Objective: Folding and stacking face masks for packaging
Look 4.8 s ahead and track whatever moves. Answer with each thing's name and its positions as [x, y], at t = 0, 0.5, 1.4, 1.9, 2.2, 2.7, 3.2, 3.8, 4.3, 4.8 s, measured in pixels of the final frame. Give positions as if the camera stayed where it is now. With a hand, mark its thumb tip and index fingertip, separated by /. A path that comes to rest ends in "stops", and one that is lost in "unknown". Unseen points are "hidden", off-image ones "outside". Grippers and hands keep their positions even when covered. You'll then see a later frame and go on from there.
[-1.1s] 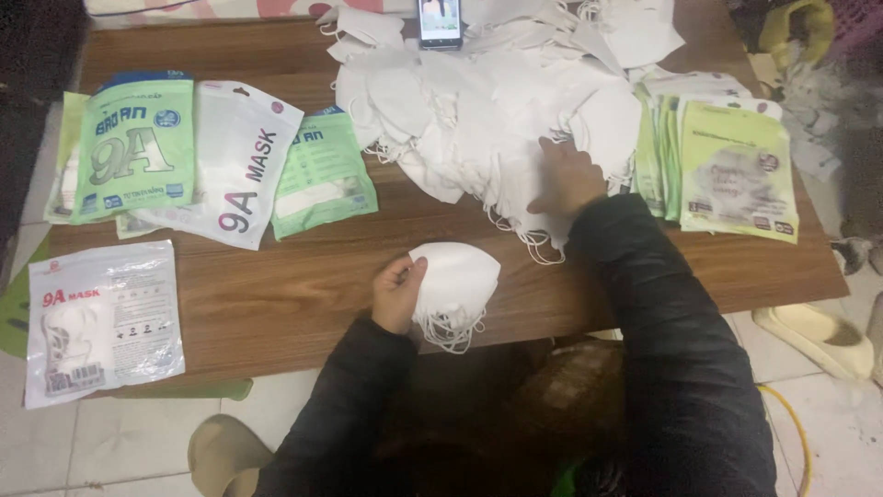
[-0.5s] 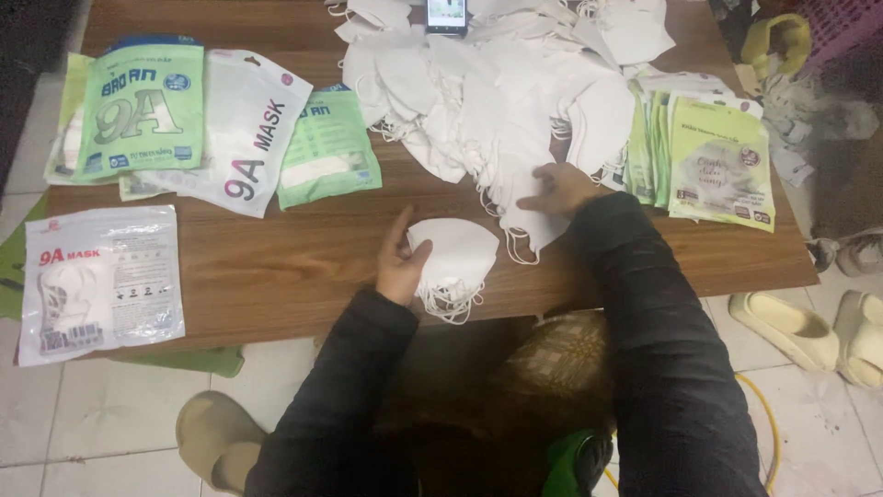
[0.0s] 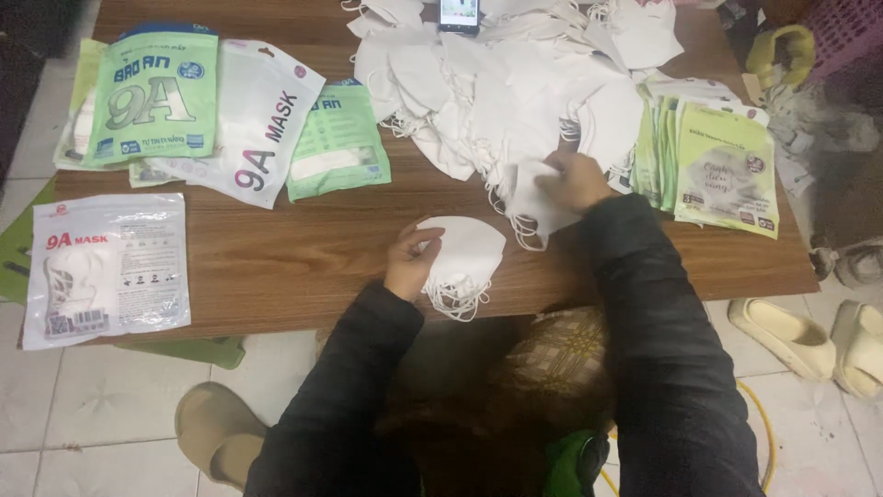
stack of folded white masks: [459, 257] [450, 267] [419, 256] [420, 270] [421, 239] [424, 240] [426, 235] [426, 242] [440, 265] [426, 254]
single white face mask: [539, 200] [482, 248] hidden hidden hidden hidden hidden hidden hidden hidden
left hand: [440, 241]/[441, 229] [421, 229]/[437, 230] [395, 232]/[391, 233] [402, 240]/[379, 218] [374, 228]/[387, 212] [365, 241]/[393, 241] [390, 246]/[396, 223] [374, 236]/[393, 211] [442, 259]/[421, 234] [420, 232]/[432, 222]
right hand: [541, 180]/[541, 169] [471, 223]/[459, 210] [439, 262]/[410, 240] [439, 267]/[407, 230] [430, 266]/[424, 228] [433, 262]/[431, 224] [428, 258]/[426, 219] [445, 253]/[440, 185] [446, 262]/[434, 192] [451, 235]/[437, 197]

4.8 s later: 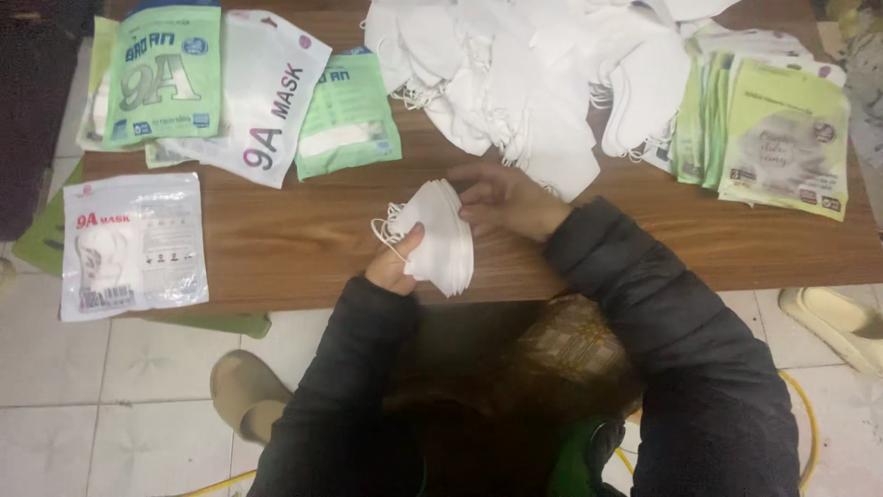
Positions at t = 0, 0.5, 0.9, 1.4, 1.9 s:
right hand: [459, 217]/[446, 175] [461, 228]/[442, 179] [466, 236]/[441, 182] [468, 235]/[441, 188] [465, 215]/[449, 165]

